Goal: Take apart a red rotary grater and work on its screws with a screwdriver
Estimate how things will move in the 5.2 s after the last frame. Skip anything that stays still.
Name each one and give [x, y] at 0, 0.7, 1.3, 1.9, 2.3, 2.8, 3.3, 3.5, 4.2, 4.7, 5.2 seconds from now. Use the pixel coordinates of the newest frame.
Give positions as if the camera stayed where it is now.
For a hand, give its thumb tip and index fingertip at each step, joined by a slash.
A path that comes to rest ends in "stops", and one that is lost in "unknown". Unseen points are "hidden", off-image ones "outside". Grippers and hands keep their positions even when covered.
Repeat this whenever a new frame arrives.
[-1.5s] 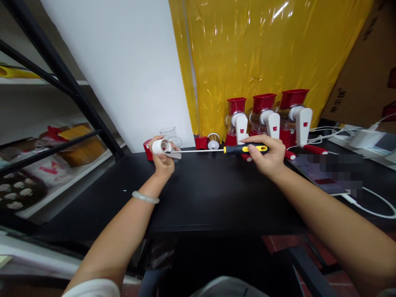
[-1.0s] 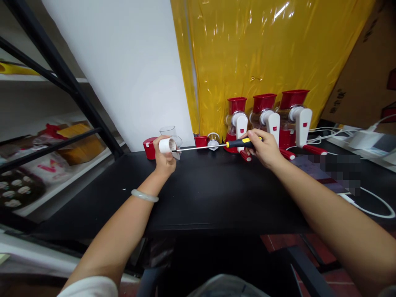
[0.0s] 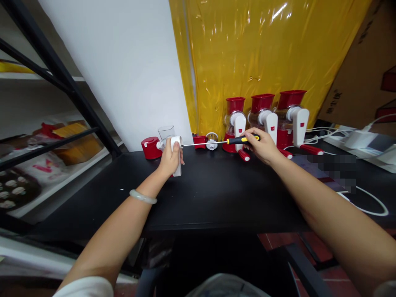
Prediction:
white crank handle with red grip: [177, 155] [179, 167] [180, 169] [180, 169] [181, 169] [182, 170] [181, 169] stops
left hand: [179, 141]/[179, 145] [184, 144]/[186, 155] [186, 146]/[188, 158] [186, 146]/[188, 158] [185, 147]/[188, 157] [187, 148]/[188, 156] [184, 146]/[186, 155] [185, 146]/[187, 154] stops
right hand: [244, 133]/[241, 137] [241, 139]/[240, 138] [242, 136]/[244, 141] [241, 140]/[241, 138] [241, 142]/[242, 136] [245, 133]/[246, 137] [240, 139]/[241, 137] [244, 134]/[242, 140] [241, 140]/[242, 136] [244, 134]/[246, 143] [241, 137]/[242, 140]

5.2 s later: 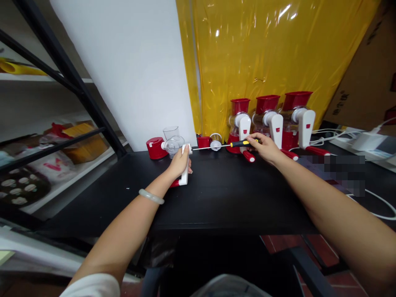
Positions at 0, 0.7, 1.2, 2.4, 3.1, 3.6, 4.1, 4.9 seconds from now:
white crank handle with red grip: [184, 167] [185, 166] [186, 167] [186, 166] [176, 155] [176, 153] [173, 151] [177, 152]
left hand: [189, 145]/[189, 152] [187, 145]/[189, 152] [190, 145]/[190, 153] [190, 145]/[189, 152] [185, 165]/[175, 145] [184, 162]/[175, 145] [181, 159]/[171, 143] [185, 160]/[174, 146]
right hand: [246, 138]/[246, 140] [245, 142]/[246, 137] [252, 132]/[250, 142] [252, 134]/[250, 133] [262, 127]/[254, 135] [255, 130]/[254, 134] [252, 136]/[250, 127] [254, 132]/[251, 132]

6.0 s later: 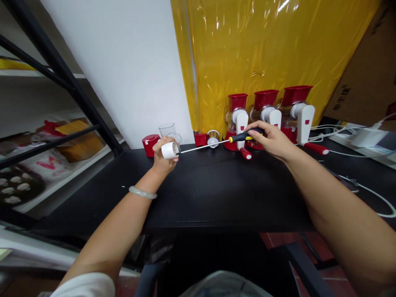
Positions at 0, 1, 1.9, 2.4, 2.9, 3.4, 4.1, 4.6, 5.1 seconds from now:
white crank handle with red grip: [170, 151] [170, 150] [171, 150] [179, 148] [182, 163] [182, 167] stops
left hand: [180, 162]/[170, 144] [180, 160]/[169, 143] [179, 160]/[168, 142] [183, 147]/[180, 140] [187, 142]/[186, 149] [186, 142]/[187, 151] stops
right hand: [247, 132]/[246, 132] [249, 127]/[248, 136] [249, 138]/[252, 131] [256, 122]/[250, 132] [248, 130]/[248, 137] [247, 133]/[246, 131] [246, 131]/[246, 137] [250, 127]/[247, 135] [244, 134]/[245, 134]

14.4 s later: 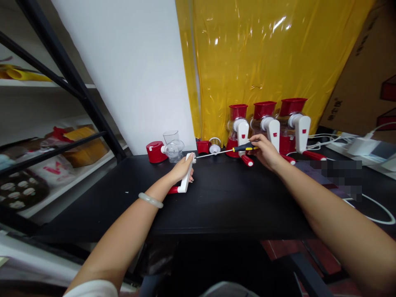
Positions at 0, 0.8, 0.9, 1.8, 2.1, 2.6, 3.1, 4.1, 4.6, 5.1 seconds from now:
right hand: [249, 140]/[252, 141] [248, 142]/[251, 140] [248, 143]/[251, 141] [248, 141]/[251, 142] [250, 138]/[250, 145] [248, 144]/[251, 140] [253, 137]/[249, 145] [250, 138]/[248, 146] [248, 143]/[249, 141] [248, 140]/[249, 149]

